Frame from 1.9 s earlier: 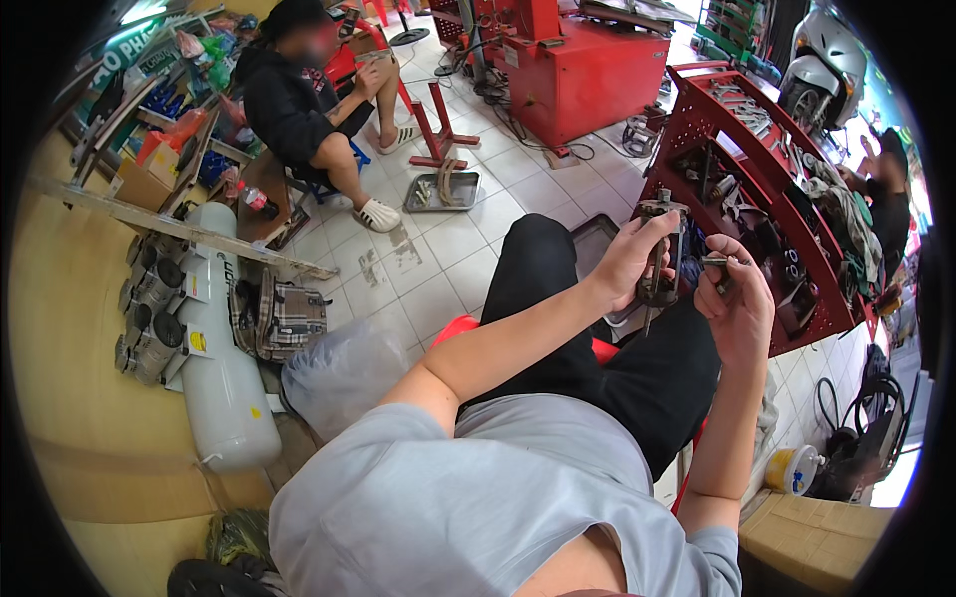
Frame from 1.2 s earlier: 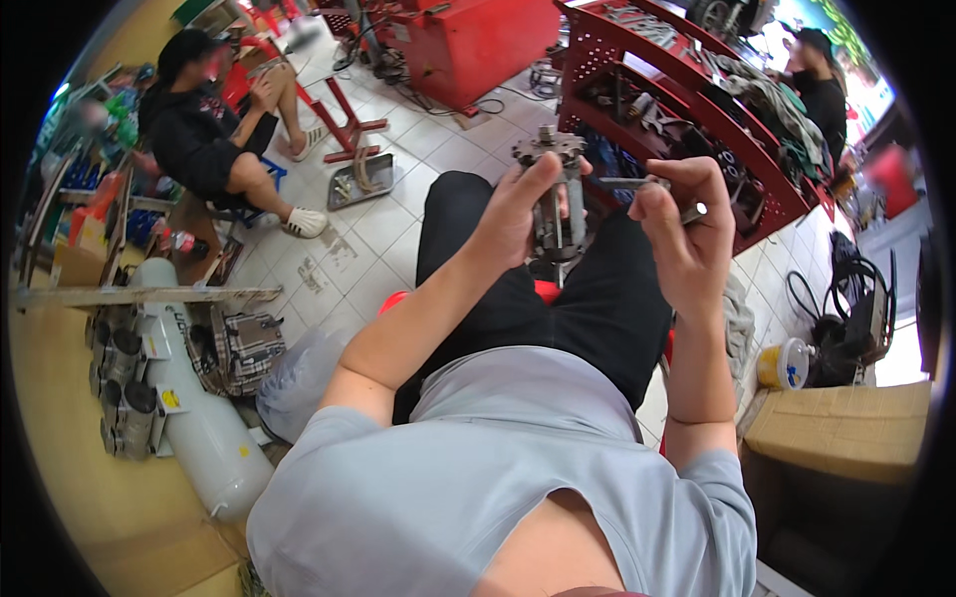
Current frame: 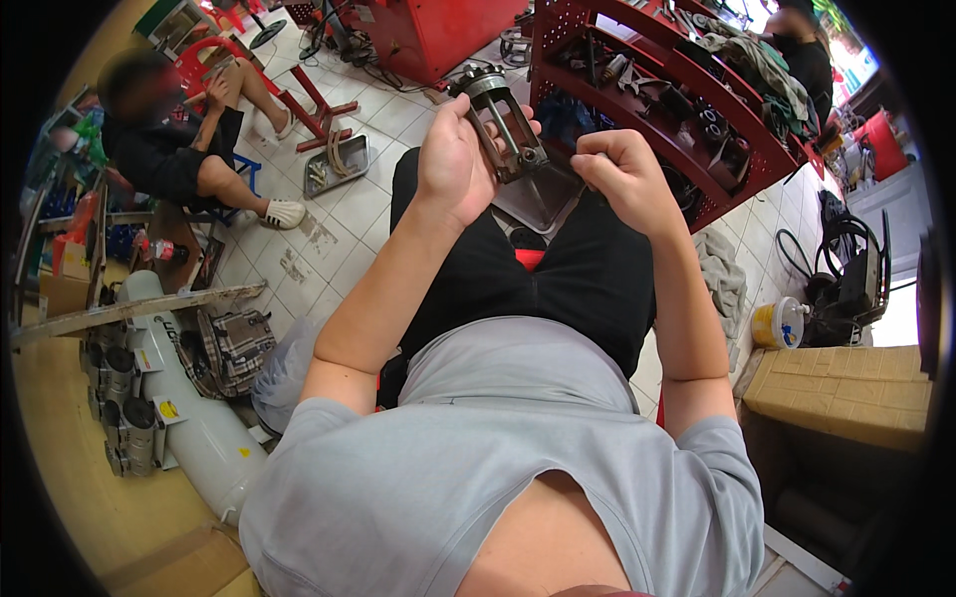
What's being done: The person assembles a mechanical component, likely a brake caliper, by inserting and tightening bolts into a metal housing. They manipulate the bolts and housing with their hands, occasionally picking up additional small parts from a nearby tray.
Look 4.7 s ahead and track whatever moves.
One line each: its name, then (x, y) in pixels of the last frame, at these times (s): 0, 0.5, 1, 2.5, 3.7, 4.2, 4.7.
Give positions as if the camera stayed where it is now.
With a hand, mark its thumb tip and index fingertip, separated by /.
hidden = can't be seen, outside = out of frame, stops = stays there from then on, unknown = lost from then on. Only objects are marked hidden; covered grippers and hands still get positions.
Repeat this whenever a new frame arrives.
cylindrical metal cage housing with central rod: (500, 125) (499, 113) (509, 117) (495, 109) (529, 147) (536, 153) (540, 161)
left hand: (459, 95)/(510, 94) (447, 83)/(506, 81) (466, 94)/(517, 87) (498, 105)/(517, 86) (535, 137)/(542, 136) (544, 150)/(554, 152) (545, 154)/(559, 156)
right hand: (575, 164)/(587, 180) (518, 198)/(546, 212) (531, 185)/(554, 211) (560, 221)/(580, 214) (561, 185)/(552, 164) (563, 176)/(549, 156) (561, 178)/(567, 158)

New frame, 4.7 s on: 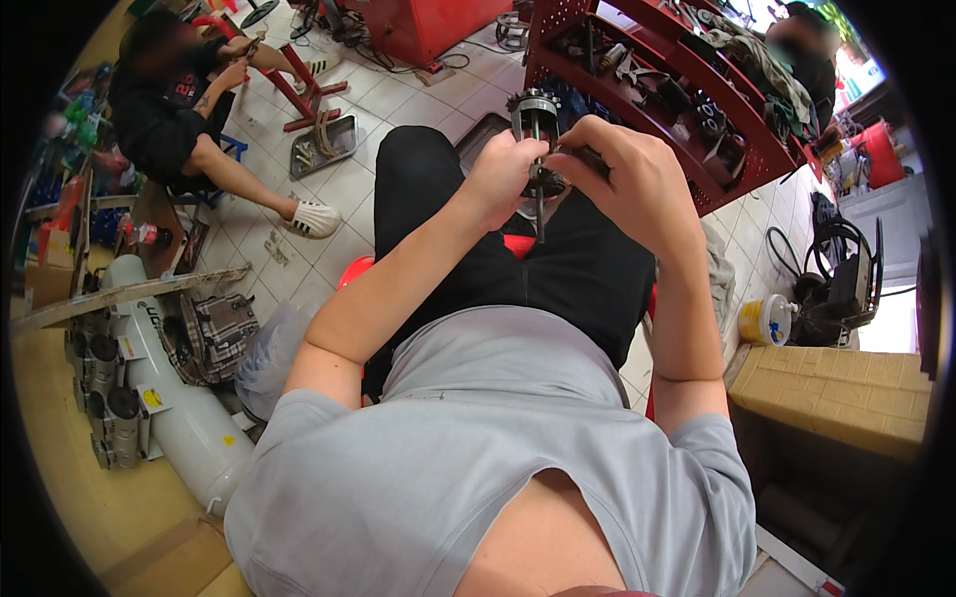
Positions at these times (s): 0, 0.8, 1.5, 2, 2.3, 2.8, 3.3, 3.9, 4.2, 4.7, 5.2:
cylindrical metal cage housing with central rod: (538, 143) (534, 138) (541, 139) (542, 140) (541, 136) (537, 140) (537, 136) (537, 131) stops
left hand: (543, 137)/(557, 140) (543, 137)/(555, 131) (544, 136)/(560, 139) (545, 138)/(561, 140) (547, 140)/(560, 141) (545, 139)/(557, 137) (545, 139)/(557, 137) (547, 140)/(559, 138) (544, 138)/(555, 132) (540, 127)/(550, 125) (537, 125)/(547, 122)
right hand: (561, 162)/(569, 142) (570, 163)/(575, 141) (568, 167)/(575, 145) (571, 168)/(575, 149) (570, 169)/(575, 149) (564, 172)/(582, 154) (566, 178)/(573, 149) (562, 189)/(585, 163) (560, 190)/(584, 160) (568, 193)/(573, 165) (568, 185)/(575, 164)

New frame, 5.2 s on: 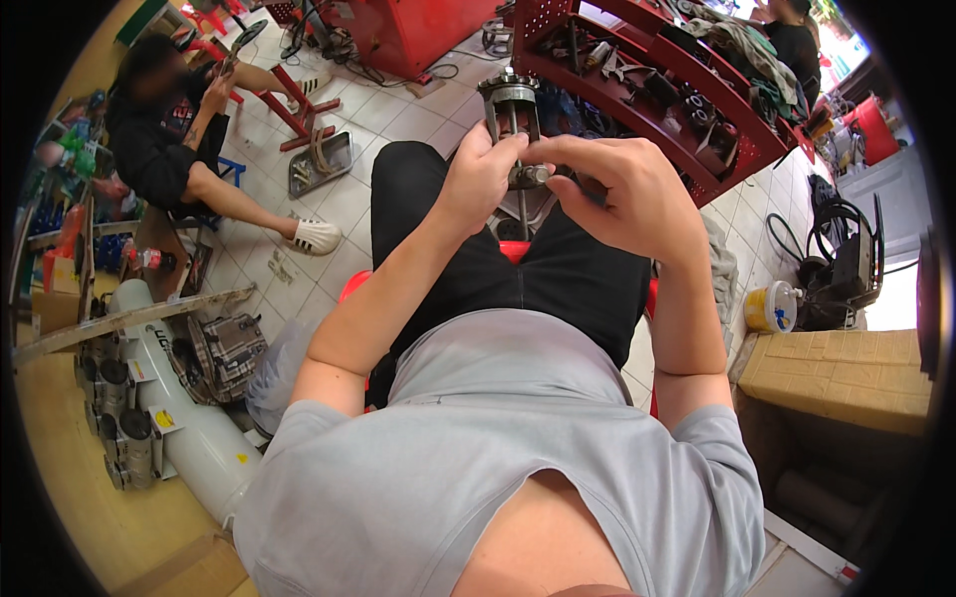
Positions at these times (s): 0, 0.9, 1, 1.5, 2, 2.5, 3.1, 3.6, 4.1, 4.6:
cylindrical metal cage housing with central rod: (515, 131) (536, 177) (537, 181) (535, 176) (529, 166) (530, 162) (544, 175) (570, 196) (527, 194) (518, 188)
steel hex bolt: (536, 175) (538, 163) (539, 167) (540, 168) (541, 168) (543, 163) (544, 157) (585, 152) (554, 156) (576, 159)
left hand: (519, 132)/(529, 128) (543, 167)/(560, 172) (545, 166)/(561, 174) (542, 170)/(557, 171) (540, 163)/(551, 165) (540, 162)/(550, 165) (525, 128)/(562, 166) (561, 217)/(562, 155) (569, 216)/(538, 164) (546, 207)/(530, 163)
right hand: (549, 190)/(555, 168) (546, 173)/(568, 162) (544, 171)/(565, 161) (555, 167)/(557, 155) (545, 175)/(554, 160) (548, 177)/(557, 161) (546, 148)/(576, 144) (579, 123)/(592, 125) (549, 122)/(570, 134) (584, 162)/(581, 140)

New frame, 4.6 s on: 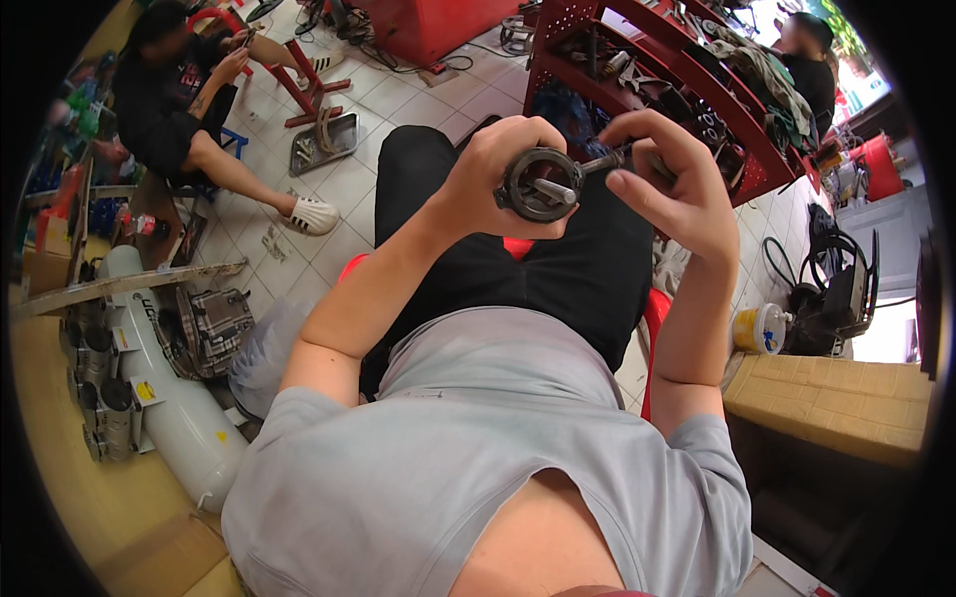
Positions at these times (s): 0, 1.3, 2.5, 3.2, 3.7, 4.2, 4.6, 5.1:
cylindrical metal cage housing with central rod: (539, 184) (519, 197) (526, 186) (523, 177) (524, 171) (523, 166) (527, 171) (527, 173)
steel hex bolt: (602, 163) (599, 187) (594, 191) stops
left hand: (564, 207)/(555, 160) (539, 232)/(548, 177) (540, 232)/(550, 180) (535, 226)/(549, 177) (535, 222)/(548, 170) (525, 221)/(544, 175) stops
right hand: (610, 166)/(608, 145) (607, 201)/(615, 182) (606, 205)/(615, 178) (601, 199)/(612, 179) (599, 196)/(611, 178) (598, 194)/(604, 180) (596, 204)/(604, 174) (596, 207)/(603, 175)

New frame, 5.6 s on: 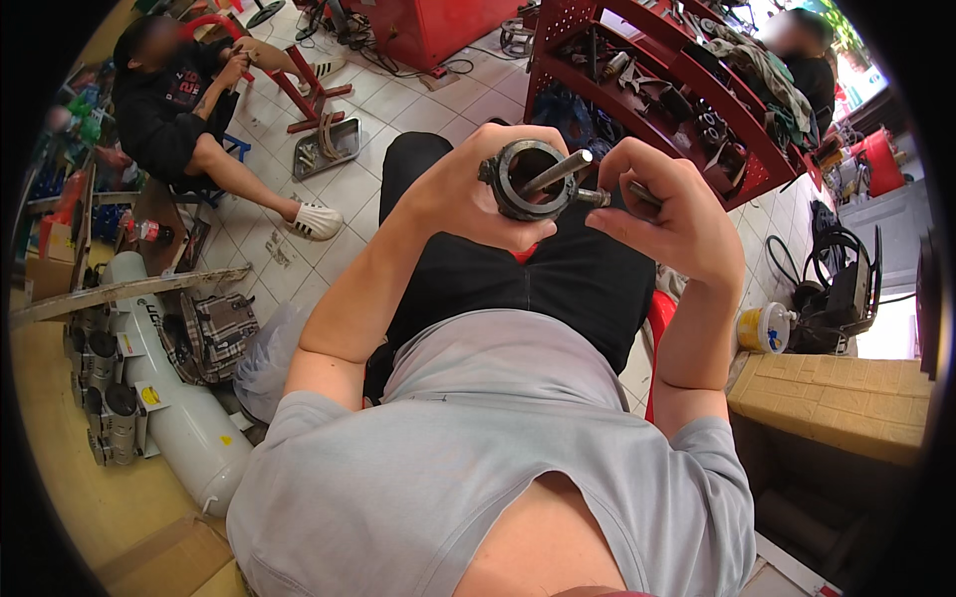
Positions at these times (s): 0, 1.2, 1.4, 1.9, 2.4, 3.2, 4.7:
steel hex bolt: (593, 197) (596, 196) (594, 197) (593, 198) (594, 196) (592, 196) (575, 162)
steel hex bolt: (644, 194) (648, 204) (655, 198) (653, 197) (651, 197) (647, 200) (631, 155)
left hand: (536, 229)/(549, 184) (541, 238)/(550, 184) (539, 237)/(549, 185) (540, 233)/(552, 189) (538, 233)/(550, 188) (536, 233)/(546, 186) (543, 203)/(540, 164)
right hand: (593, 216)/(602, 183) (601, 219)/(608, 184) (603, 215)/(611, 186) (598, 208)/(603, 178) (601, 210)/(606, 183) (595, 212)/(603, 189) (632, 170)/(623, 138)

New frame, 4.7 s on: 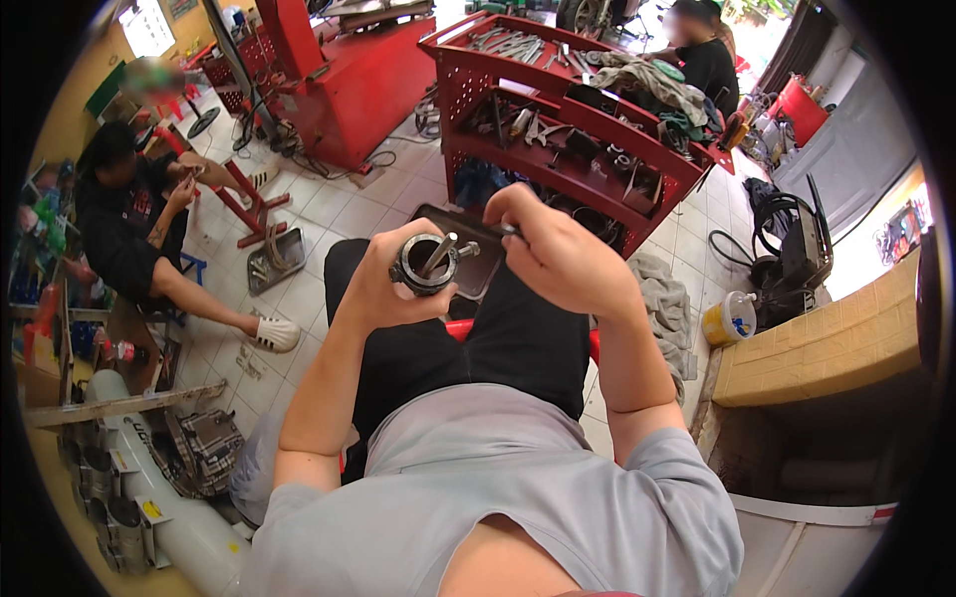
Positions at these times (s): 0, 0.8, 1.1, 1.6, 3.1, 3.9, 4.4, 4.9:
cylindrical metal cage housing with central rod: (426, 263) (447, 283) (453, 298) (451, 306) (454, 306) stops
steel hex bolt: (511, 230) (467, 270) (452, 282) (440, 287) stops
left hand: (449, 292)/(438, 260) (449, 310)/(441, 287) (447, 329)/(438, 311) (446, 334)/(429, 318) (448, 335)/(435, 318) (449, 340)/(434, 322) (450, 338)/(439, 320) (452, 337)/(442, 318)
right hand: (515, 242)/(501, 217) (478, 272)/(461, 262) (463, 285)/(448, 272) (451, 285)/(428, 272) (447, 286)/(437, 274) (453, 293)/(450, 276) (458, 291)/(459, 275) (452, 291)/(459, 276)

